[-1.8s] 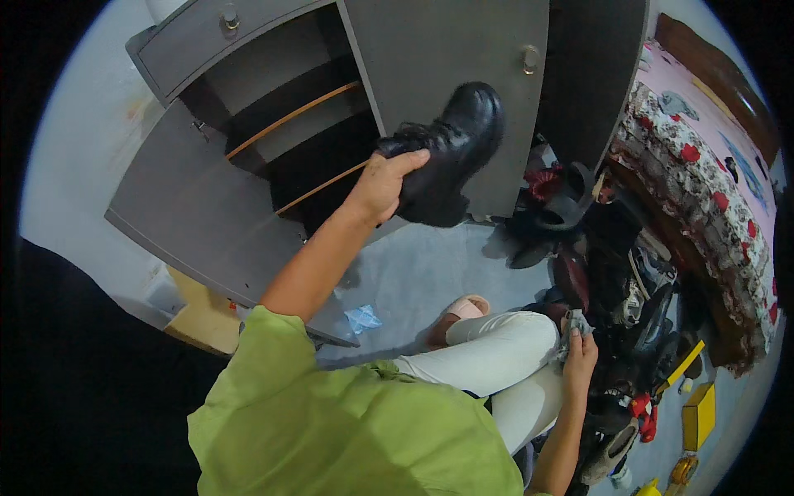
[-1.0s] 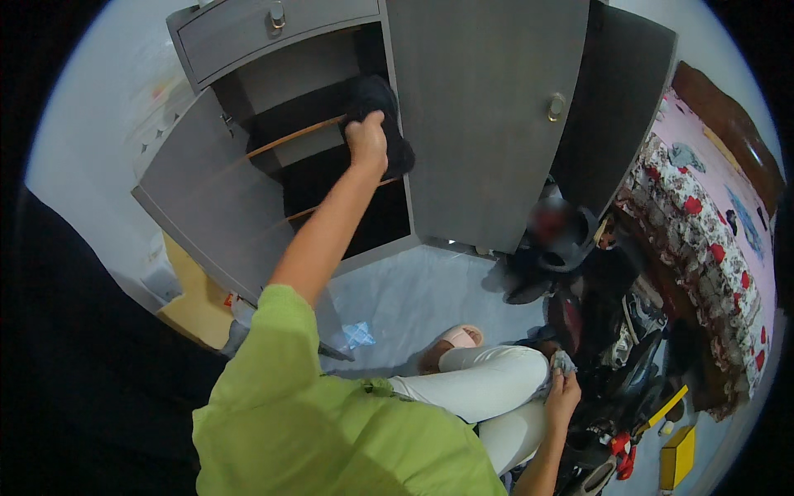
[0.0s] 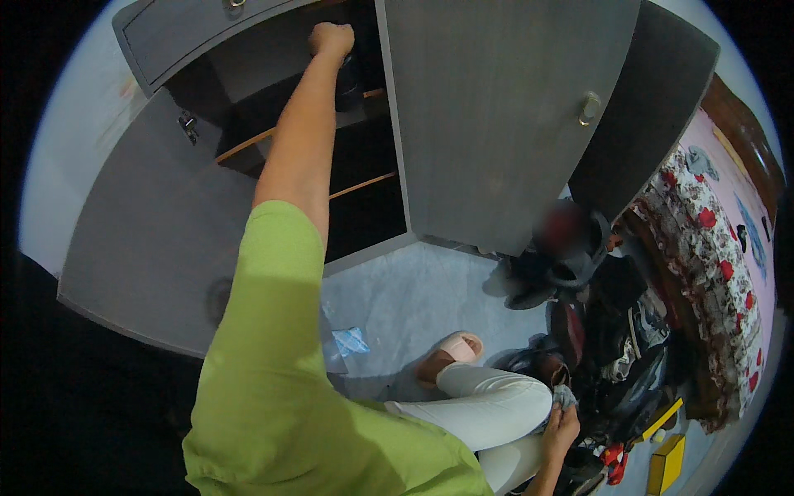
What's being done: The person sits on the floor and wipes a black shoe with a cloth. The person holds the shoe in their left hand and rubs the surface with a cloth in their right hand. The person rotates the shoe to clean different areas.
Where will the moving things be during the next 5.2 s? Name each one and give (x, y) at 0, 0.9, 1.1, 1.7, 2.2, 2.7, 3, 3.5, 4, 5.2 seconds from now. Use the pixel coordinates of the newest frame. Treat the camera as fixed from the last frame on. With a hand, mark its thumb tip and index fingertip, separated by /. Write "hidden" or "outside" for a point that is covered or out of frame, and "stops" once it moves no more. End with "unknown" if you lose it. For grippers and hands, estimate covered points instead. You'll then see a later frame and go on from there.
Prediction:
black lace-up ankle boot: (344, 72) (342, 50) (349, 49) (359, 58) stops
grey wiping cloth: (563, 398) (563, 397) (563, 399) (557, 393) (587, 404) (581, 403) (588, 381) (582, 381) (583, 382) (553, 401)
grey cabinet door: (167, 242) (161, 241) (219, 240) stops
left hand: (350, 25)/(334, 33) (358, 76)/(325, 64) (364, 71)/(324, 62) (417, 164)/(400, 134) (563, 438)/(582, 431) (555, 451)/(569, 442) (558, 449)/(573, 440) (555, 452)/(568, 443) (554, 454)/(566, 445) (510, 357)/(512, 341)
right hand: (558, 405)/(560, 412) (558, 406)/(560, 411) (556, 407)/(559, 415) (546, 407)/(552, 410) (579, 406)/(581, 404) (584, 407)/(587, 404) (583, 391)/(592, 382) (587, 383)/(586, 378) (582, 385)/(587, 380) (556, 401)/(555, 397)

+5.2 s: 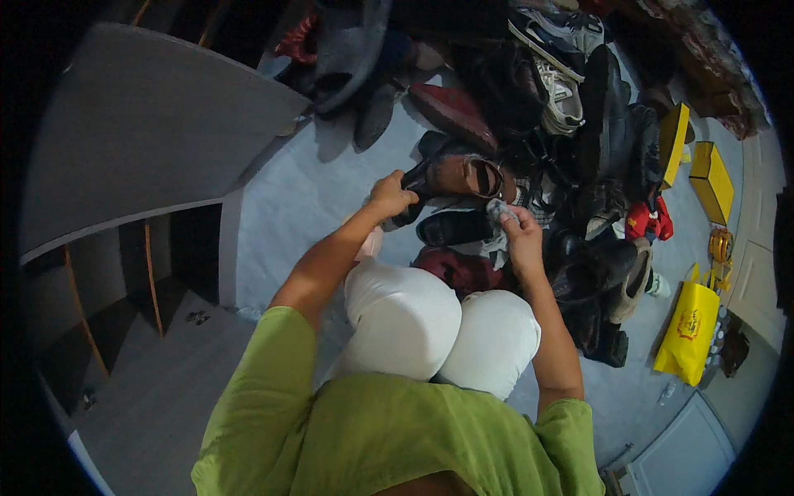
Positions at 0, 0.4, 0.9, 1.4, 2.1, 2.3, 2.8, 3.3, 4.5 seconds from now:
black lace-up ankle boot: (419, 181) (371, 203) (405, 162) (448, 301) (453, 436) (428, 410) (430, 494) outside (405, 433)
grey wiping cloth: (500, 217) (518, 253) (531, 271) (572, 305) (552, 382) (553, 385) (508, 432) (451, 445) (460, 480)
brown leather shoe: (469, 176) (405, 167) (474, 364) stops
left hand: (412, 198)/(402, 177) (360, 205)/(354, 202) (351, 165)/(344, 135) (372, 276)/(385, 228) (388, 360)/(407, 311) (460, 483)/(497, 468) (450, 479)/(471, 445) (413, 476)/(411, 431) (397, 410)/(420, 385)
right hand: (502, 215)/(500, 209) (528, 246)/(524, 239) (546, 269)/(543, 262) (594, 297)/(592, 280) (539, 393)/(552, 390) (537, 395)/(551, 395) (493, 438)/(506, 443) (437, 450)/(446, 459) (458, 484)/(473, 477)

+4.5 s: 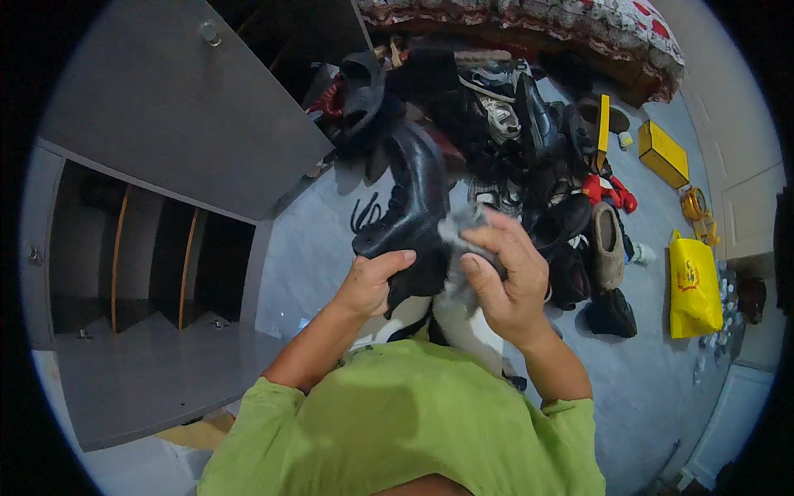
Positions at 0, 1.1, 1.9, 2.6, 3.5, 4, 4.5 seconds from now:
black lace-up ankle boot: (412, 205) (405, 204) (408, 206) (476, 221) (504, 237) (497, 246) (469, 229)
grey wiping cloth: (462, 248) (422, 236) (416, 228) (502, 201) (522, 194) (545, 228) (530, 225)
left hand: (408, 256)/(423, 234) (395, 258)/(410, 229) (391, 245)/(405, 226) (457, 279)/(470, 261) (487, 299)/(479, 301) (482, 311)/(482, 312) (457, 294)/(439, 282)
right hand: (464, 265)/(468, 233) (420, 284)/(419, 247) (423, 268)/(414, 243) (494, 236)/(496, 210) (521, 194)/(527, 189) (545, 231)/(553, 219) (533, 229)/(537, 213)

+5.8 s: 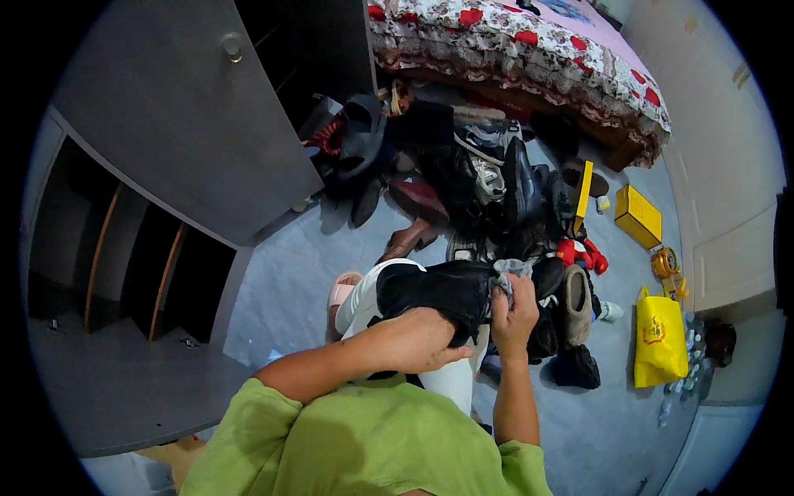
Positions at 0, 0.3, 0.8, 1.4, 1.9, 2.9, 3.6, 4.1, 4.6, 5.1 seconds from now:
grey wiping cloth: (510, 274) (499, 263) (506, 267) (510, 280) (497, 259) (475, 252) (486, 260) (441, 260) (450, 257) (409, 266)
left hand: (471, 358)/(440, 339) (472, 357)/(450, 331) (475, 339)/(444, 318) (475, 335)/(438, 316) (479, 328)/(439, 307) (479, 324)/(440, 308) (473, 337)/(446, 319) (472, 341)/(449, 320) (474, 340)/(447, 320) (470, 357)/(449, 335)
right hand: (498, 293)/(505, 279) (493, 283)/(495, 268) (506, 272)/(505, 271) (493, 301)/(501, 284) (494, 271)/(496, 260) (475, 258)/(481, 260) (479, 272)/(484, 269) (443, 268)/(437, 262) (448, 268)/(450, 266) (417, 281)/(405, 275)

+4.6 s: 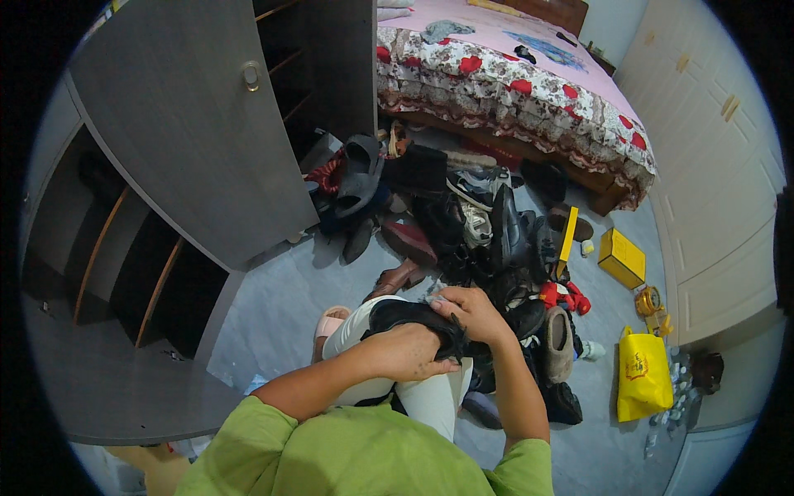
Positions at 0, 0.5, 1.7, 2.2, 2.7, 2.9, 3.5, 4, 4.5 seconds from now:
black lace-up ankle boot: (422, 322) (419, 333) (422, 336) (433, 347) (425, 334) (425, 332) (433, 325) (437, 323) (439, 323)
grey wiping cloth: (437, 295) (399, 301) (424, 319) (382, 313) (444, 305) (458, 305) (457, 294) (487, 316) (483, 300)
left hand: (457, 371)/(432, 352) (453, 387)/(433, 366) (445, 393)/(437, 375) (444, 392)/(435, 369) (446, 388)/(429, 373) (452, 383)/(432, 367) (457, 367)/(427, 352) stops
right hand: (435, 305)/(436, 303) (406, 315)/(395, 309) (431, 342)/(417, 331) (389, 332)/(375, 321) (442, 324)/(436, 311) (453, 325)/(451, 312) (454, 302)/(461, 305) (473, 337)/(477, 318) (481, 309)/(483, 302)

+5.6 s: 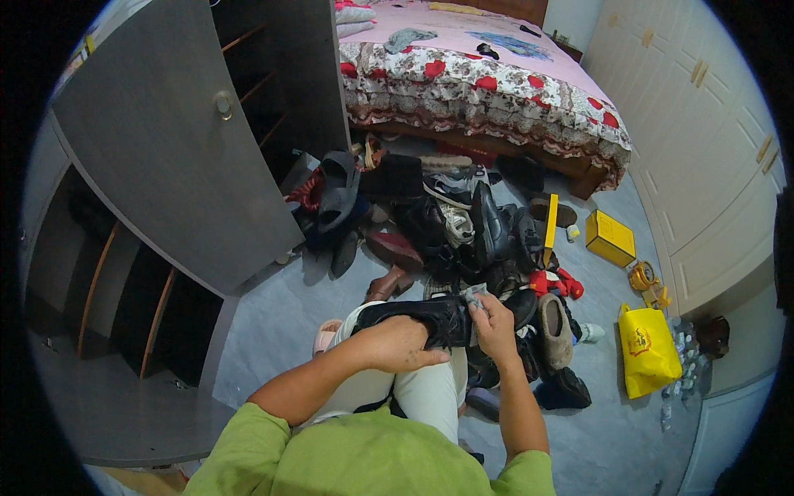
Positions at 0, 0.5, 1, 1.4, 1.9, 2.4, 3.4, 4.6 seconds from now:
grey wiping cloth: (474, 296) (488, 316) (490, 311) (462, 295) (455, 301) (454, 306) (463, 312) (478, 313)
left hand: (446, 358)/(417, 343) (445, 356)/(414, 345) (444, 358)/(420, 341) (445, 358)/(418, 341) (443, 354)/(424, 340) (444, 352)/(429, 333) (444, 354)/(420, 339) (448, 351)/(411, 343)
right hand: (475, 309)/(472, 298) (490, 303)/(482, 307) (476, 327)/(485, 309) (457, 307)/(459, 294) (451, 322)/(451, 303) (450, 331)/(448, 312) (450, 337)/(456, 319) (467, 332)/(476, 316)

